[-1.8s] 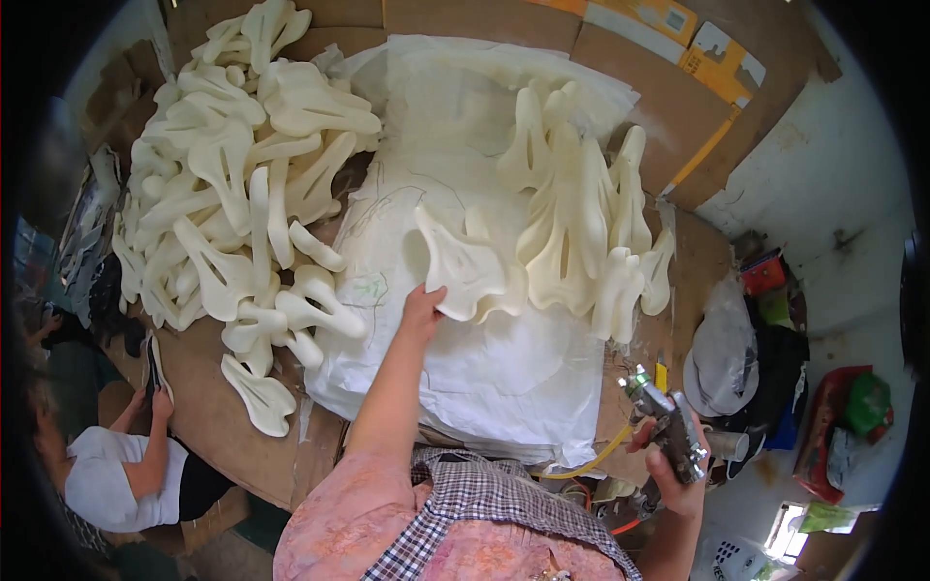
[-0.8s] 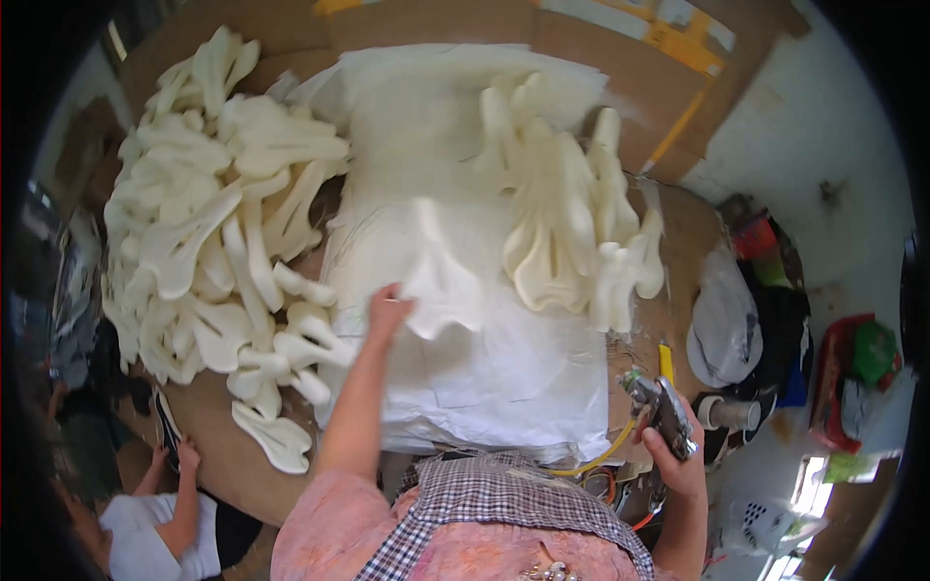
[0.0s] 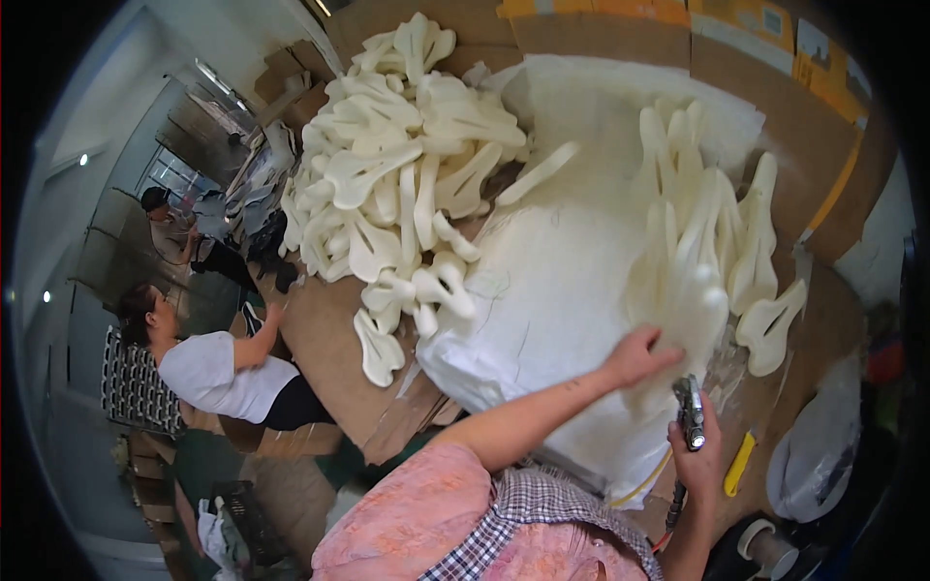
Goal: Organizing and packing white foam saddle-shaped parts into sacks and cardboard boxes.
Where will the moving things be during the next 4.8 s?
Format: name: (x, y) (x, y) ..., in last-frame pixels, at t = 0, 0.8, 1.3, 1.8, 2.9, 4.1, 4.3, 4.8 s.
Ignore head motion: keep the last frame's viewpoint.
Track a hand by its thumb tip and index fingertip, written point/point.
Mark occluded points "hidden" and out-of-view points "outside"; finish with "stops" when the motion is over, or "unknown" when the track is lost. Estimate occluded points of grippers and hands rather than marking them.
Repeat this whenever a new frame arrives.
metal spray gun: (690, 413) (735, 460) (670, 377) (660, 412) (611, 549) (697, 523) (717, 499) (745, 510)
stack of white foam saddles: (686, 312) (574, 379) (574, 379) (574, 379) (569, 336) (436, 153) hidden hidden
stack of white foam saddles: (675, 284) (675, 284) (675, 284) (675, 284) (675, 284) (675, 284) (675, 284) (696, 270)
left hand: (675, 352)/(661, 343) (515, 229)/(503, 209) (531, 202)/(526, 190) (475, 221)/(483, 205) (536, 339)/(543, 312) (429, 189)/(434, 182) (612, 191)/(614, 195) (650, 283)/(657, 249)
right hand: (675, 426)/(699, 388) (733, 480)/(741, 438) (659, 403)/(671, 362) (644, 434)/(667, 391) (580, 566)/(624, 524) (670, 537)/(712, 501) (695, 514)/(729, 482) (717, 533)/(755, 483)

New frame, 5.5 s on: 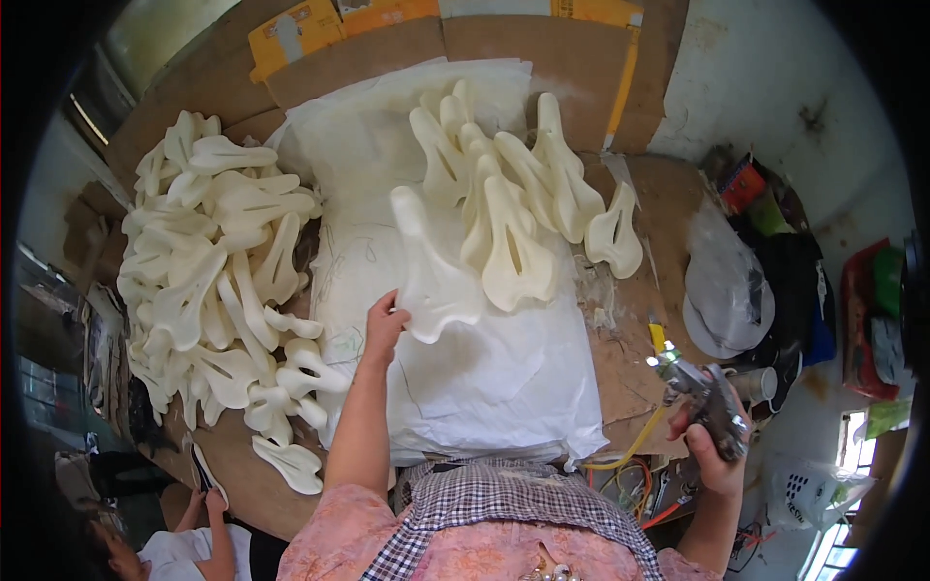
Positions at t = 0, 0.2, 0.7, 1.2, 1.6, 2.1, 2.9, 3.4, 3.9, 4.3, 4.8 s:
metal spray gun: (705, 401) (691, 412) (694, 381) (655, 372) (679, 358) (672, 333) (645, 354) (738, 360) (734, 363) (734, 302) (727, 329)
stack of white foam saddles: (434, 279) (507, 257) (511, 260) hidden hidden hidden hidden hidden hidden hidden hidden
white foam saddle: (516, 253) (516, 253) (516, 253) (516, 253) (494, 232) (429, 203) hidden hidden hidden hidden hidden
bunch of white foam saddles: (615, 234) (615, 234) (615, 234) (615, 234) (615, 234) (615, 234) (615, 234) (598, 239) (527, 244) (483, 210) (598, 207)
left hand: (408, 313)/(412, 291) (475, 283)/(479, 270) (500, 291)/(484, 270) (287, 208)/(294, 195) (473, 259)/(460, 246) (420, 240)/(413, 225) (426, 146)/(426, 140) (570, 260)/(564, 245) (501, 277)/(492, 259) (467, 251)/(458, 239) (560, 235)/(554, 216)
right hand: (689, 433)/(700, 375) (684, 442)/(691, 389) (688, 419)/(695, 361) (650, 396)/(651, 352) (668, 383)/(675, 335) (662, 350)/(669, 314) (631, 372)/(640, 340) (732, 378)/(732, 349) (723, 385)/(726, 342) (727, 324)/(726, 290) (718, 338)/(716, 316)

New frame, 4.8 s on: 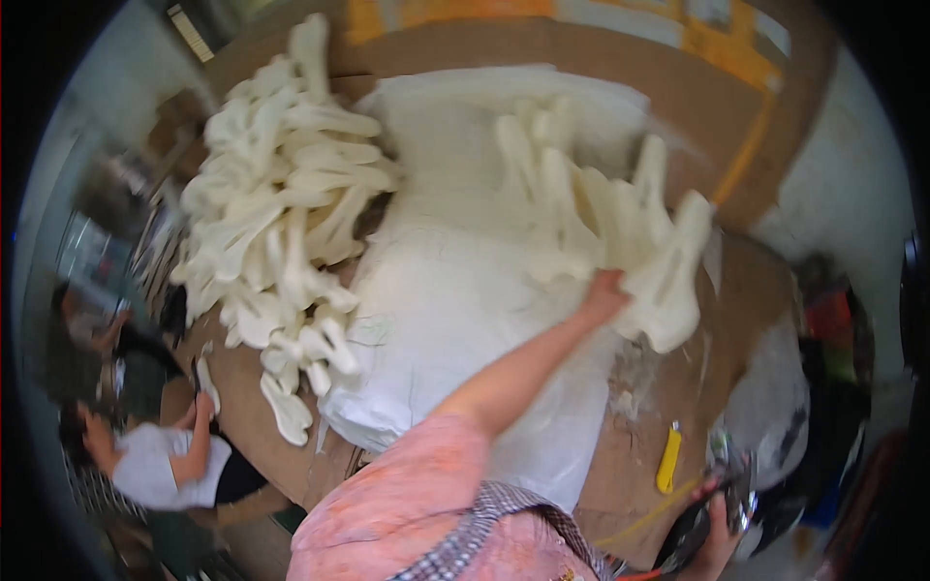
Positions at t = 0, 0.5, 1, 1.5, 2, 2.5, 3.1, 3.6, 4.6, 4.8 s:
metal spray gun: (731, 482) (740, 422) (731, 439) (741, 393) (697, 424) (641, 402) (682, 422) (634, 376) (592, 359) (612, 333)
bunch of white foam saddles: (666, 283) (491, 274) (639, 268) (562, 212) (661, 250) (316, 50) hidden hidden hidden hidden
white foam saddle: (562, 225) (562, 225) (562, 225) (562, 225) (562, 225) (562, 225) (547, 233) (435, 237) hidden hidden
white foam saddle: hidden hidden hidden hidden hidden (510, 178) (510, 178) (510, 178) (480, 183) (487, 182)
left hand: (617, 298)/(619, 274) (456, 302)/(449, 273) (606, 283)/(602, 264) (518, 227)/(526, 205) (615, 238)/(616, 210) (244, 140)/(268, 135) (537, 259)/(531, 241) (435, 265)/(434, 250) (476, 202)/(491, 197) (481, 204)/(496, 197)
right hand: (716, 489)/(729, 461) (726, 442)/(742, 403) (718, 455)/(740, 418) (722, 413)/(741, 378) (679, 428)/(688, 413) (621, 410)/(635, 378) (653, 447)/(691, 392) (607, 402)/(641, 352) (564, 379)/(601, 333) (571, 368)/(620, 309)

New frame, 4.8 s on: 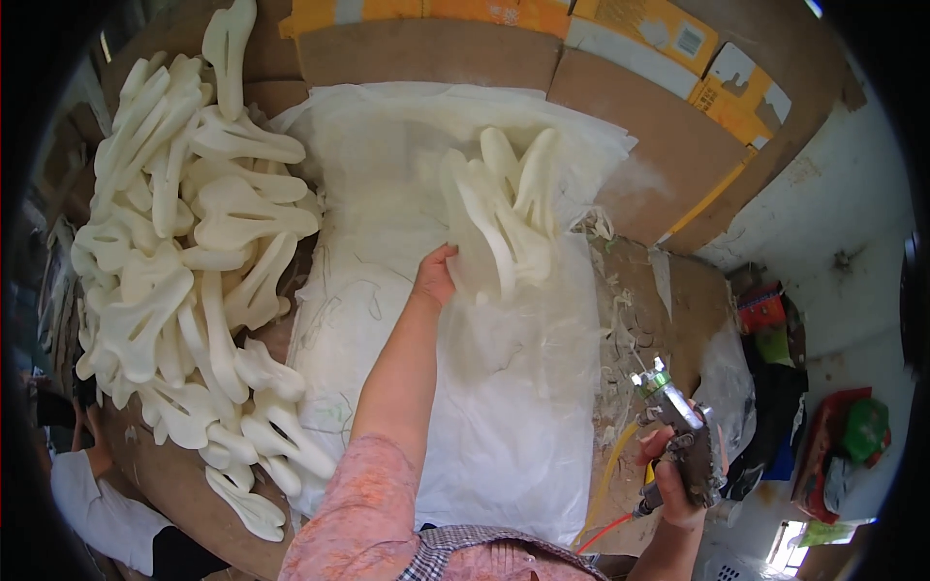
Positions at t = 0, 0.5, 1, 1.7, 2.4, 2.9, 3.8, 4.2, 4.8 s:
metal spray gun: (683, 430) (657, 438) (652, 439) (663, 433) (657, 390) (677, 405) (657, 387) (617, 398) (584, 408)
white foam saddle: (478, 232) (495, 256) hidden hidden hidden hidden hidden hidden hidden
bunch of white foam saddles: (526, 196) (526, 196) (526, 196) (509, 220) (462, 216) (510, 210) (506, 191) (530, 200) (467, 223)
left hand: (451, 246)/(466, 237) (469, 263)/(471, 260) (454, 228)/(453, 202) (465, 247)/(465, 238) (427, 250)/(424, 240) (506, 227)/(490, 210) (484, 208)/(485, 191) (509, 212)/(514, 190) (441, 226)/(442, 210)
right hand: (653, 464)/(683, 406) (636, 465)/(654, 413) (638, 458)/(656, 417) (648, 450)/(668, 405) (639, 424)/(660, 367) (664, 430)/(680, 386) (643, 412)/(660, 369) (605, 418)/(616, 386) (571, 423)/(582, 394)

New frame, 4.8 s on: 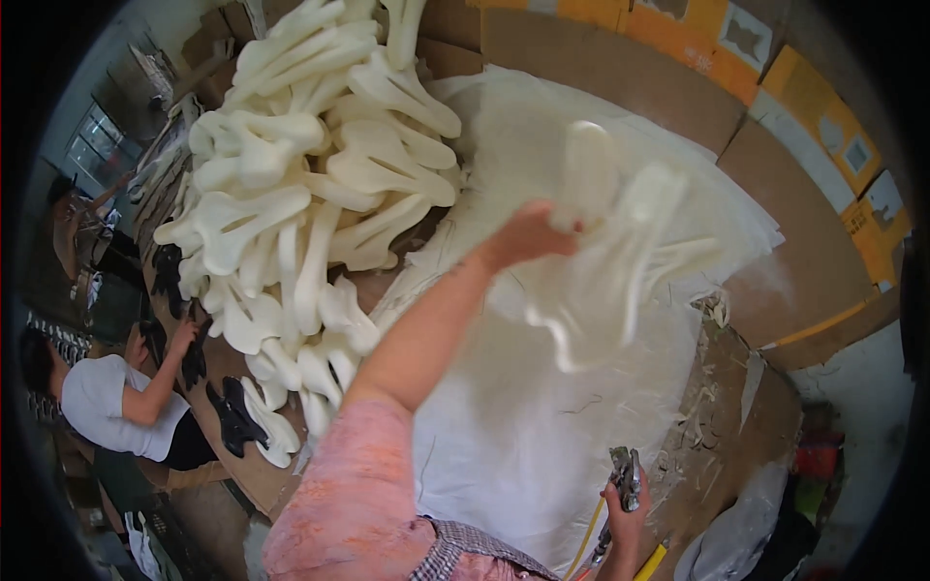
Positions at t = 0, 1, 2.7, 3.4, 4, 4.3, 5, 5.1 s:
metal spray gun: (625, 478) (597, 487) (288, 550) (245, 511) (252, 524) (259, 518) (265, 527) (266, 523)
bunch of white foam saddles: (603, 261) (636, 301) hidden hidden hidden hidden hidden hidden
left hand: (570, 249)/(576, 233) (600, 244)/(612, 220) outside outside outside outside outside outside
right hand: (606, 487)/(629, 464) (584, 499)/(597, 474) (299, 560)/(278, 545) (254, 522)/(243, 513) (257, 532)/(251, 523) (266, 526)/(258, 519) (272, 535)/(264, 522) (274, 532)/(262, 517)

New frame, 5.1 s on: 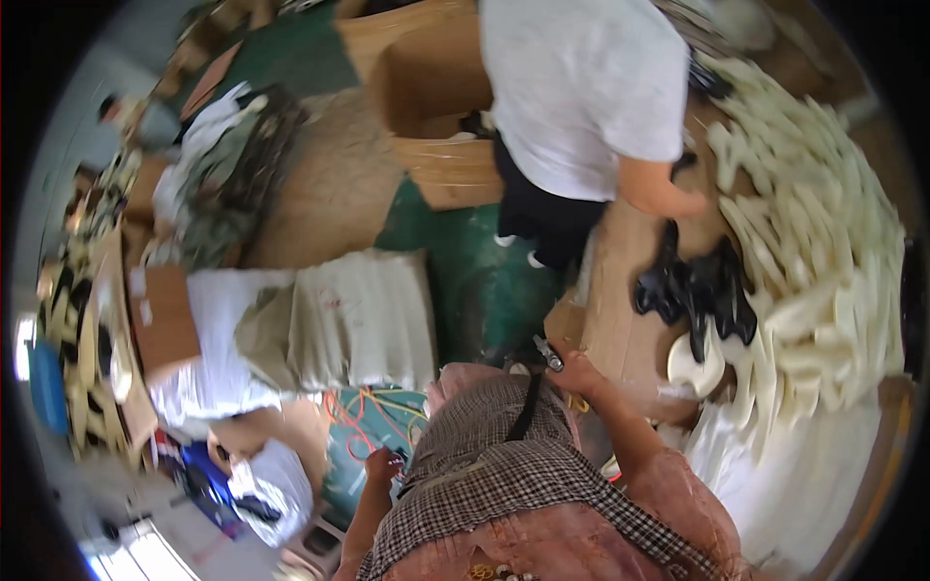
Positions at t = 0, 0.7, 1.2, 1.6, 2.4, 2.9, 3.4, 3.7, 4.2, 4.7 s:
metal spray gun: (548, 353) outside hidden hidden hidden hidden hidden hidden outside outside
grey-green woven sack: (346, 322) (346, 322) (346, 322) (346, 322) (318, 331) (340, 346) (425, 347) (481, 336) (522, 380) (577, 464)
left hand: (384, 447)/(389, 449) (413, 366)/(411, 365) (459, 419)/(457, 418) (353, 422)/(341, 417) (315, 392)/(314, 383) (301, 394)/(317, 396) (325, 359)/(338, 340) (474, 403)/(485, 393) (506, 364)/(504, 363) (666, 420)/(666, 415)
right hand: (548, 371)/(549, 342) outside (688, 515)/(703, 510) (535, 455)/(535, 443) (296, 366)/(307, 342) (325, 384)/(318, 378) (540, 411)/(535, 398) (549, 474)/(553, 466) (511, 544)/(513, 539) outside

